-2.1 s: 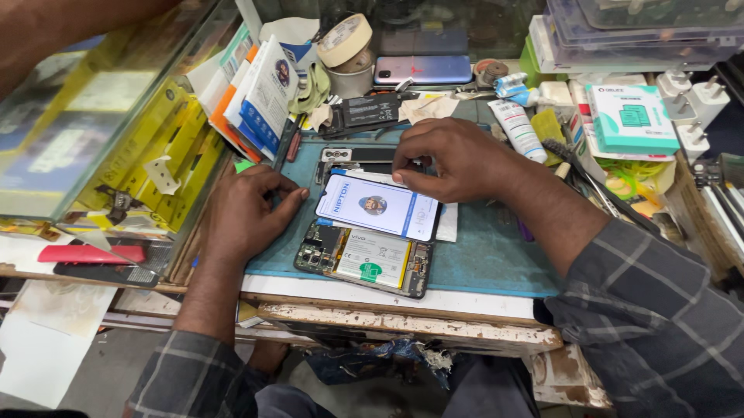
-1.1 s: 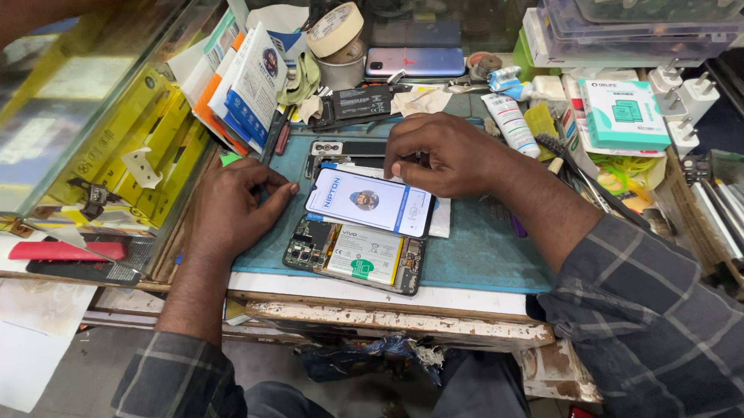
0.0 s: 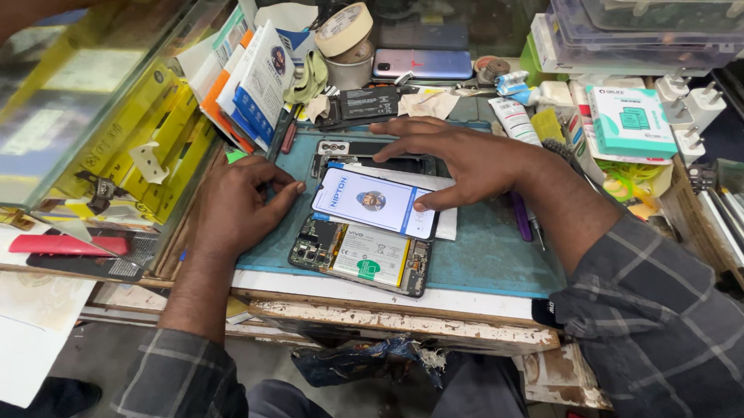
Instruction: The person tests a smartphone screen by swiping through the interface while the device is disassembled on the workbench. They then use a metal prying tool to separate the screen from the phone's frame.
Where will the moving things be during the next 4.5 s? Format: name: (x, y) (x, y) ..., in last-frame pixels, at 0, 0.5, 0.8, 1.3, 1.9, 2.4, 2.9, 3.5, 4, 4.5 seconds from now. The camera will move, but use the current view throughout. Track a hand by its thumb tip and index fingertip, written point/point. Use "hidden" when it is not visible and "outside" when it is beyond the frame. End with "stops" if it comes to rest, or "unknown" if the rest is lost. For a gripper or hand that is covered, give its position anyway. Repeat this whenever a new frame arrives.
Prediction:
right hand: (420, 213)/(376, 160) (420, 212)/(372, 155) (426, 208)/(371, 154) (400, 213)/(365, 203) (407, 203)/(373, 197) (406, 211)/(377, 211) (408, 189)/(389, 197) (406, 204)/(392, 213) (406, 187)/(402, 198) (416, 198)/(407, 204)

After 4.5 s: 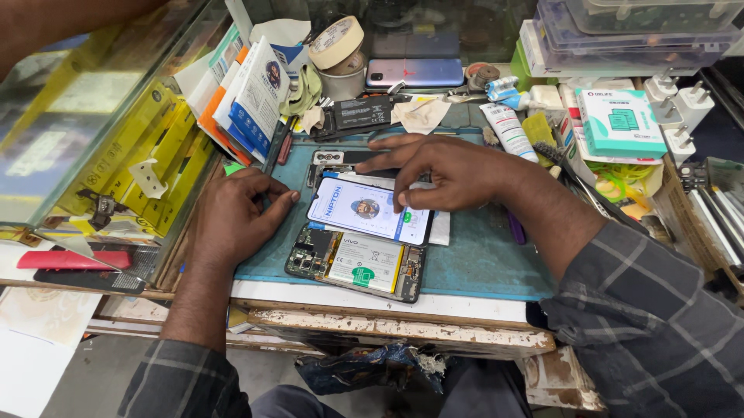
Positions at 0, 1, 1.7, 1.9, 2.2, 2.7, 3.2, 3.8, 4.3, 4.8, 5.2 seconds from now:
right hand: (413, 205)/(404, 211) (399, 194)/(373, 180) (402, 209)/(366, 184) (394, 218)/(360, 209) (396, 221)/(369, 219) (396, 200)/(374, 198) (402, 212)/(376, 214) (397, 192)/(387, 200) (397, 188)/(389, 197) (392, 194)/(387, 203) (400, 218)/(388, 225)

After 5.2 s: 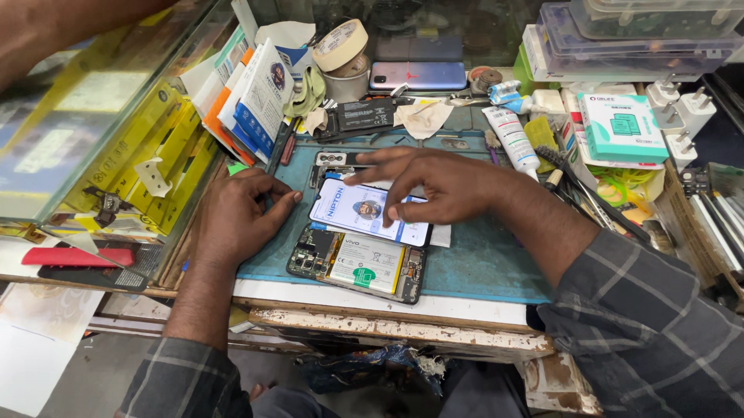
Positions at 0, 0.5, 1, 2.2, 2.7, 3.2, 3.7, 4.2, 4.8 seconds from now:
right hand: (403, 220)/(391, 226) (401, 195)/(400, 202) (395, 229)/(355, 178) (397, 196)/(370, 185) (398, 200)/(367, 189) (396, 198)/(366, 184) (408, 201)/(373, 164) (430, 228)/(378, 160) (425, 226)/(378, 156)

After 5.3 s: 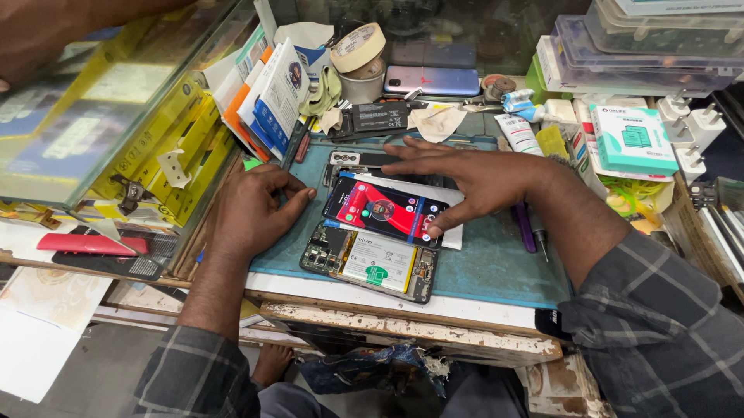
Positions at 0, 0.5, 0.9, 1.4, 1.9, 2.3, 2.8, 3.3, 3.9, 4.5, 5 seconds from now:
right hand: (437, 237)/(386, 168) (401, 211)/(385, 198) (397, 218)/(411, 213) (403, 199)/(398, 195) (393, 215)/(368, 193) (398, 202)/(375, 190) (401, 206)/(378, 195) (401, 235)/(379, 224) (392, 195)/(380, 180) (398, 226)/(378, 218) (394, 230)/(364, 198)

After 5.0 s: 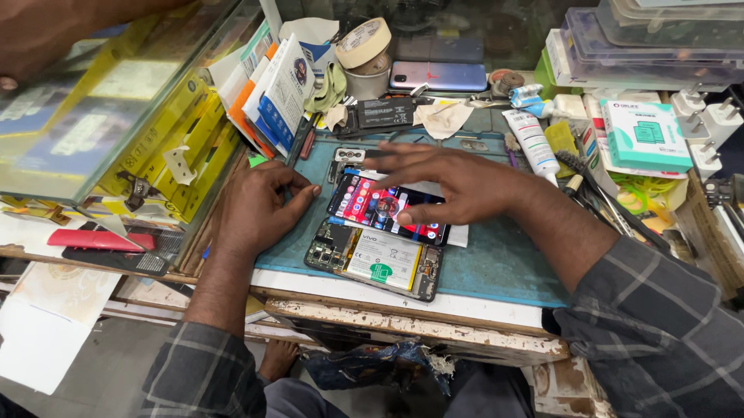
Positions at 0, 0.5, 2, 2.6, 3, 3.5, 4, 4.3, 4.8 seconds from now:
left hand: (314, 193)/(305, 191) (314, 193)/(304, 189) (314, 193)/(302, 190) (313, 186)/(299, 189) (269, 166)/(300, 182) (292, 170)/(293, 175) (341, 239)/(337, 232) (349, 240)/(333, 238) (341, 232)/(338, 238)
right hand: (402, 226)/(372, 193) (419, 254)/(385, 233) (409, 217)/(397, 209) (409, 187)/(416, 175) (404, 190)/(408, 183) (400, 194)/(402, 189) (402, 191)/(402, 186) (403, 194)/(402, 184) (407, 197)/(409, 193)

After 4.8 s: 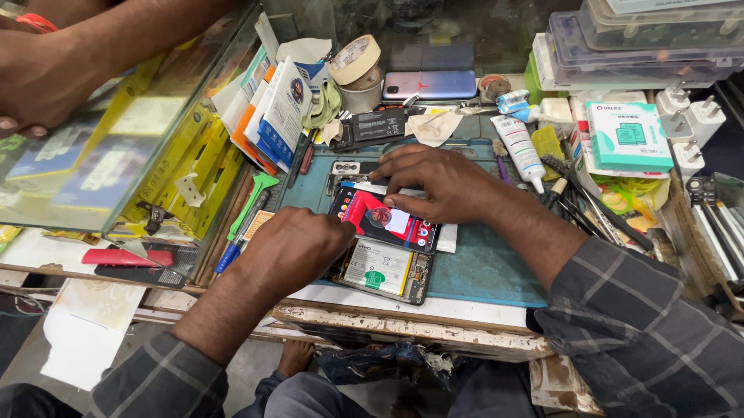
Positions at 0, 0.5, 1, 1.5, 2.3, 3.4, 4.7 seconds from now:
smartphone display panel with blue tabs: (385, 219) (385, 219) (385, 219) (385, 219) (385, 219) (375, 206) (377, 204)
left hand: (334, 241)/(331, 247) (338, 242)/(335, 248) (320, 245)/(314, 241) (324, 248)/(315, 244) (322, 247)/(310, 245) stops
right hand: (393, 204)/(397, 200) (392, 205)/(393, 199) (367, 241)/(364, 241) (358, 236)/(358, 244) (351, 232)/(360, 240) (358, 233)/(359, 231) (357, 229)/(364, 226)

